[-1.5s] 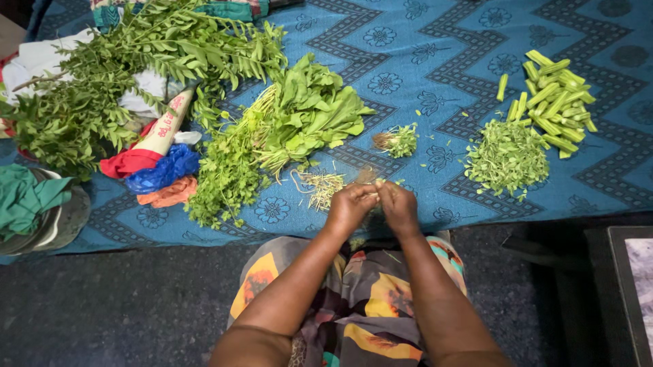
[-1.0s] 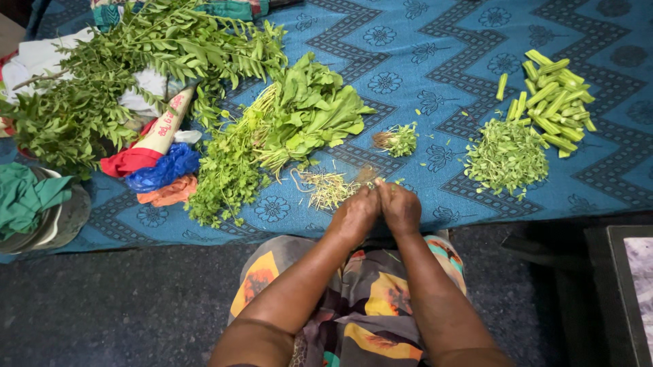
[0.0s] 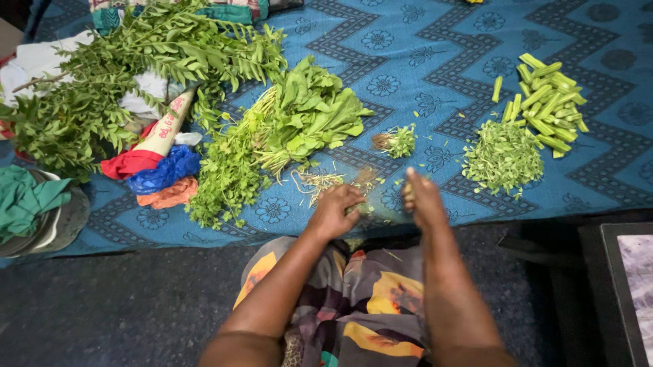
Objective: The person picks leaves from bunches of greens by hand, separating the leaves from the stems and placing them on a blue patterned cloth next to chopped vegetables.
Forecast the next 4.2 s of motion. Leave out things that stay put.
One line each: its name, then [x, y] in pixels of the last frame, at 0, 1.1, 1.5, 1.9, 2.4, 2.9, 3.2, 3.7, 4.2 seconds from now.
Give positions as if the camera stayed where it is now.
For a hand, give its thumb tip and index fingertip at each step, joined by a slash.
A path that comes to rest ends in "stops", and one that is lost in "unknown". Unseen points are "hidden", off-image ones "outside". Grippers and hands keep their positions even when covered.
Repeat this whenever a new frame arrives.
left hand: [357, 213]/[362, 203] [351, 205]/[333, 175] stops
right hand: [410, 169]/[410, 187] [415, 177]/[413, 179] [389, 183]/[392, 174] [405, 176]/[404, 173] [394, 181]/[395, 182] [378, 206]/[373, 200] [390, 196]/[388, 196] [462, 163]/[466, 148] [436, 151]/[436, 151]

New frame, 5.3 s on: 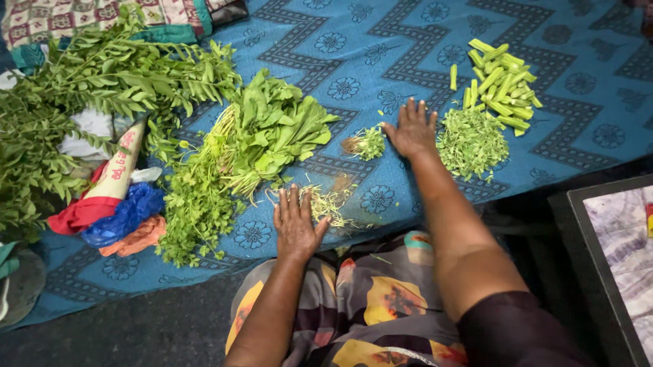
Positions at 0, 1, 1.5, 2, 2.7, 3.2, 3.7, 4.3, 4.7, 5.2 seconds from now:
pile of pale stripped stems: [324, 204] [324, 204] [324, 204] [327, 212] [340, 220] [349, 225] [340, 262] [340, 262] hidden hidden
left hand: [329, 218]/[306, 190] [328, 218]/[306, 190] [330, 218]/[307, 190] [331, 223]/[317, 195] [328, 207]/[313, 181] [351, 213]/[337, 177] [336, 204]/[315, 170] [311, 214]/[296, 186] [294, 205]/[284, 181] [290, 200]/[283, 177]
right hand: [384, 122]/[404, 103] [378, 185]/[397, 156] [340, 208]/[349, 172] [370, 196]/[381, 168] [367, 195]/[378, 167] [366, 195]/[377, 168] [367, 195]/[376, 168] [352, 204]/[365, 172] [326, 218]/[338, 179] [303, 270]/[297, 240]

